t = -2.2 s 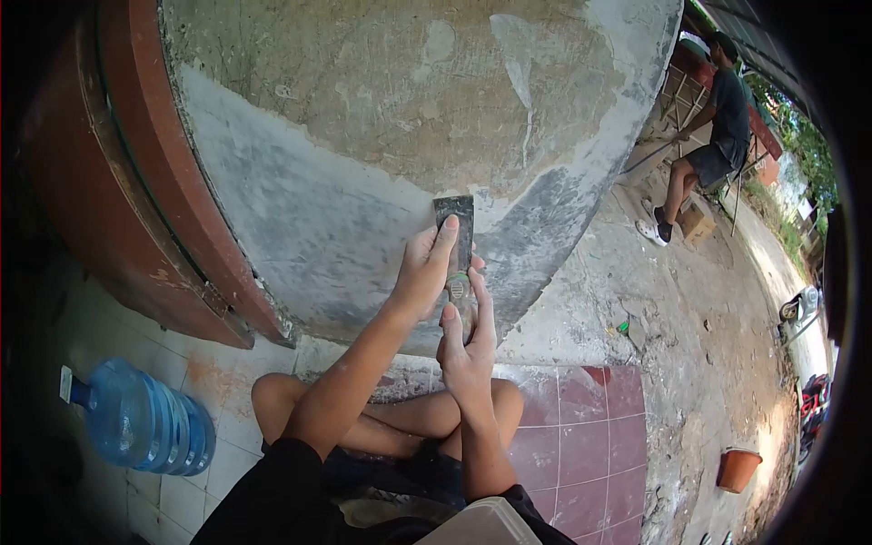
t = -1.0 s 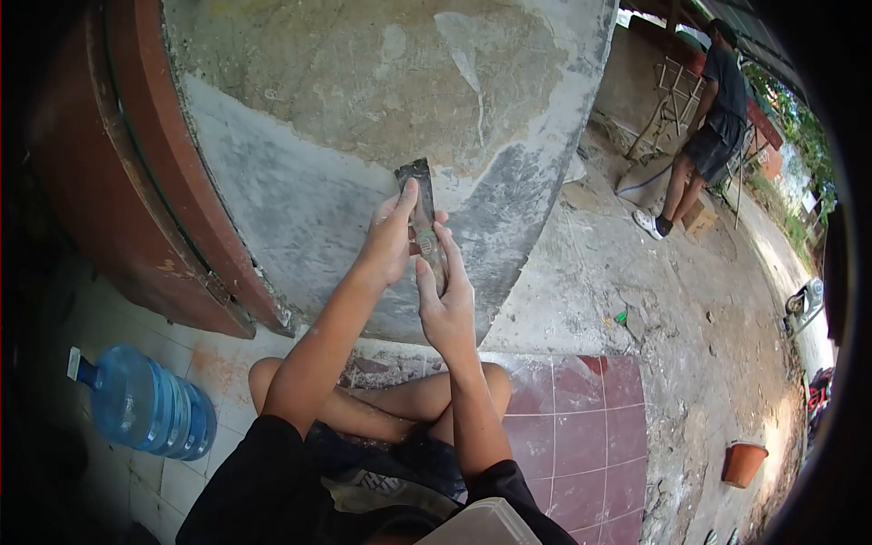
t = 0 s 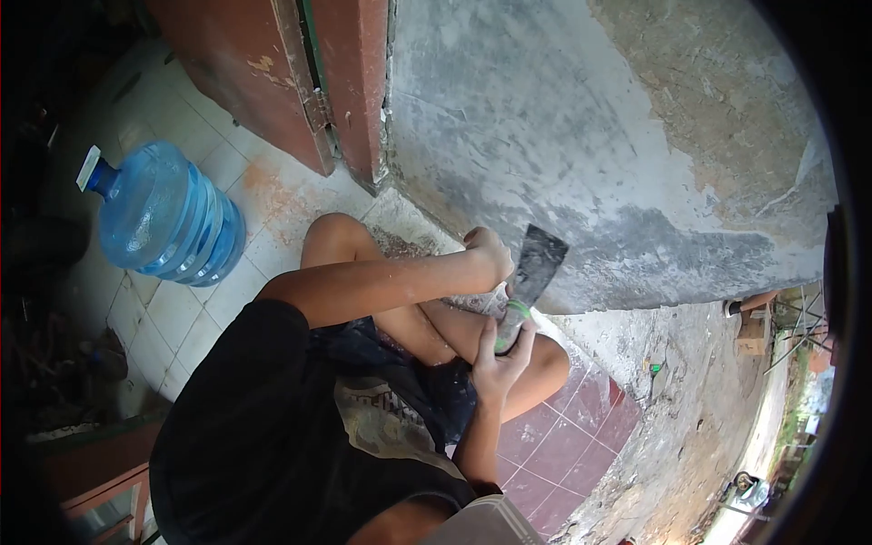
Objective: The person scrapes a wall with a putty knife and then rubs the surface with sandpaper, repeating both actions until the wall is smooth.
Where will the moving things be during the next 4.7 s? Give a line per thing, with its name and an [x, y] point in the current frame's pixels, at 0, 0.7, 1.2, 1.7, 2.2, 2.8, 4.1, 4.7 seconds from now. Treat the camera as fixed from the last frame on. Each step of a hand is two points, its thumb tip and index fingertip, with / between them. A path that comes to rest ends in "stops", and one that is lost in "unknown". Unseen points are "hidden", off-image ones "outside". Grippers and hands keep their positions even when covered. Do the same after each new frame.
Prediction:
putty knife with green handle: [522, 297] [335, 335] [416, 366] [410, 362] [413, 359] [455, 392] [506, 367] [500, 363]
left hand: [485, 275]/[487, 266] [482, 291]/[489, 282] [491, 301]/[501, 293] [494, 305]/[504, 295] [499, 307]/[509, 297] [493, 307]/[505, 296] [533, 268]/[538, 289] [520, 259]/[516, 251]
right hand: [490, 321]/[509, 306] [358, 341]/[342, 303] [399, 352]/[417, 327] [410, 351]/[411, 327] [409, 351]/[413, 326] [431, 359]/[438, 349] [464, 356]/[489, 335] [456, 354]/[487, 329]

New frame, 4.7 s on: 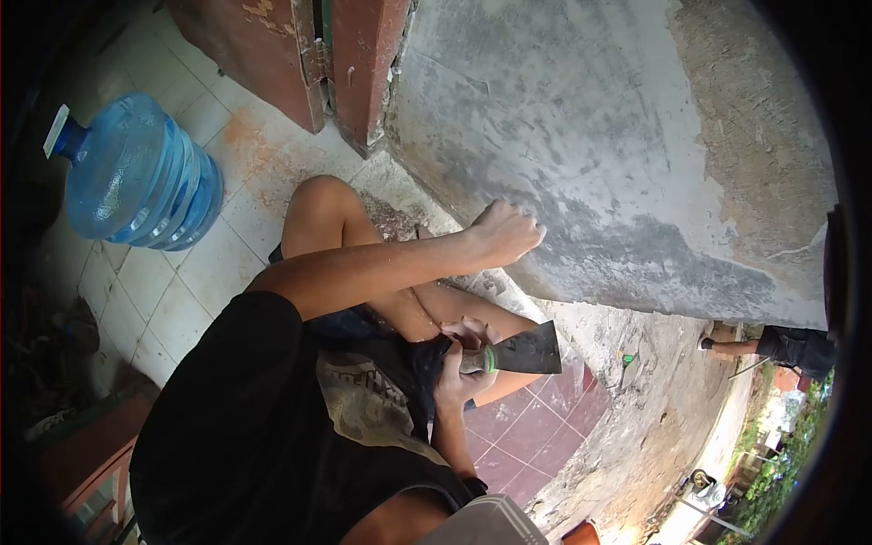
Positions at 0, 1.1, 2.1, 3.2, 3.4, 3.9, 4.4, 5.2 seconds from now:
putty knife with green handle: [499, 357] [532, 275] [545, 145] [657, 230] [652, 225] [641, 207] [654, 230] [674, 244]
left hand: [522, 245]/[519, 237] [515, 260]/[529, 251] [551, 108]/[563, 144] [687, 199]/[668, 227] [682, 193]/[659, 217] [674, 182]/[642, 195] [685, 197]/[657, 216] [707, 206]/[682, 232]
right hand: [453, 343]/[489, 320] [522, 304]/[540, 279] [534, 194]/[563, 161] [629, 265]/[670, 247] [623, 257]/[665, 243] [608, 234]/[641, 223] [626, 261]/[666, 249] [645, 272]/[678, 256]

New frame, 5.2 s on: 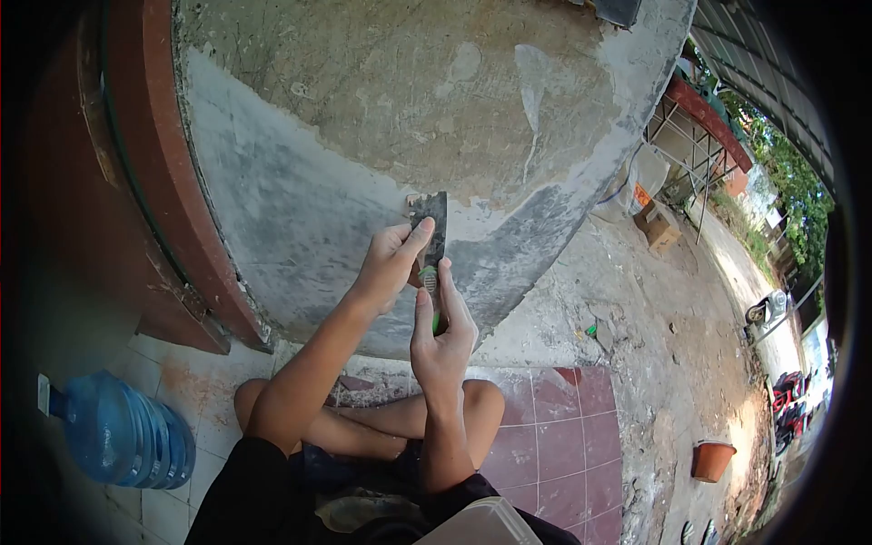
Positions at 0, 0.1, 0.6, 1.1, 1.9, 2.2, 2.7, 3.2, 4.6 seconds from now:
putty knife with green handle: [429, 262] [429, 263] [424, 265] [431, 263] [427, 271] [426, 274] [429, 277] [432, 265] [460, 258]
left hand: [428, 218]/[432, 248] [427, 220]/[432, 248] [427, 221]/[428, 252] [432, 220]/[425, 258] [435, 247]/[401, 269] [434, 256]/[403, 278] [424, 242]/[428, 266] [426, 217]/[443, 239] [439, 213]/[460, 233]
right hand: [422, 296]/[442, 264] [424, 296]/[443, 264] [415, 299]/[437, 265] [425, 295]/[441, 265] [422, 304]/[441, 273] [418, 309]/[438, 277] [421, 310]/[447, 277] [419, 303]/[442, 274] [465, 290]/[474, 251]

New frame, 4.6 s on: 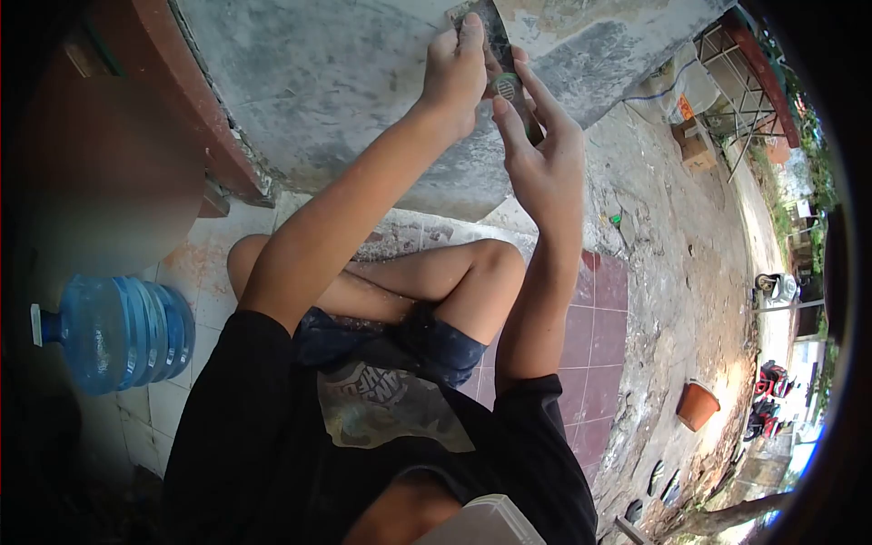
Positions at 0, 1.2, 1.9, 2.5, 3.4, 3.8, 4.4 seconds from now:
putty knife with green handle: [501, 71] [509, 81] [479, 81] [479, 67] [462, 199] [520, 246] [450, 232]
left hand: [477, 19]/[502, 46] [476, 21]/[507, 45] [464, 27]/[498, 48] [461, 14]/[497, 41] [319, 220]/[317, 212] [127, 230]/[147, 216] [279, 273]/[270, 229]
right hand: [506, 104]/[520, 63] [505, 117]/[521, 84] [469, 125]/[493, 88] [479, 117]/[499, 68] [468, 232]/[476, 200] [521, 269]/[533, 242] [456, 260]/[463, 224]

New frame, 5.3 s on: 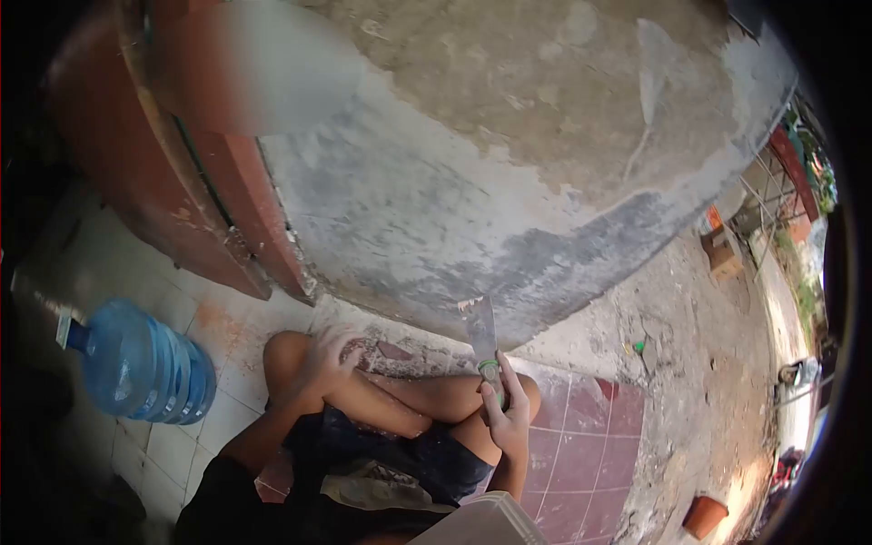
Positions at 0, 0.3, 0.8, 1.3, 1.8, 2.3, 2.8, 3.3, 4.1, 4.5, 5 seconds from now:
putty knife with green handle: [486, 357] [419, 371] [435, 351] [453, 354] [448, 340] [449, 325] [500, 272] [544, 286] [550, 276] stops
left hand: [358, 352]/[359, 336] [393, 371]/[390, 356] [426, 371]/[433, 355] [451, 372]/[455, 367] [443, 344]/[460, 343] [443, 320]/[461, 307] [496, 218]/[526, 233] [556, 237]/[575, 254] [555, 218]/[566, 243] [558, 211]/[562, 240] [557, 226]/[561, 255]
right hand: [487, 388]/[503, 358] [420, 392]/[422, 360] [436, 377]/[448, 345] [454, 383]/[473, 349] [435, 372]/[458, 339] [443, 362]/[464, 328] [483, 309]/[513, 286] [537, 321]/[529, 306] [540, 320]/[530, 306] [539, 313]/[539, 288] [547, 321]/[540, 308]

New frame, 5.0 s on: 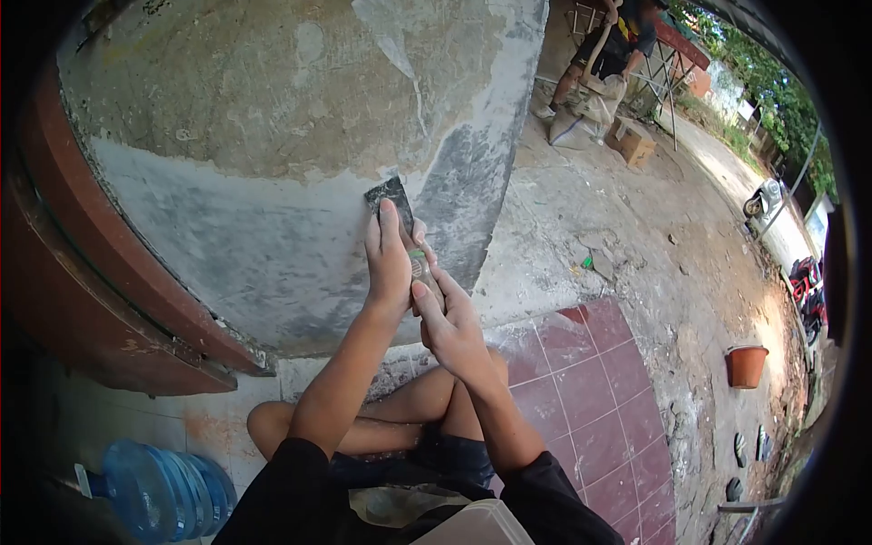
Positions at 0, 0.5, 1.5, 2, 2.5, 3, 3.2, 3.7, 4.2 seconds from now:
putty knife with green handle: [409, 245] [408, 240] [408, 239] [402, 241] [395, 243] [418, 314] [416, 352] [407, 360] [409, 357]
left hand: [388, 205]/[409, 226] [383, 191]/[403, 216] [382, 190]/[404, 212] [380, 188]/[399, 213] [372, 188]/[394, 209] [375, 297]/[390, 308] [345, 390]/[337, 381] [352, 373]/[352, 375] [353, 380]/[350, 376]
right hand: [418, 287]/[413, 279] [413, 278]/[411, 278] [418, 276]/[422, 251] [409, 277]/[410, 262] [397, 278]/[395, 283] [426, 342]/[421, 330] [426, 367]/[419, 368] stops

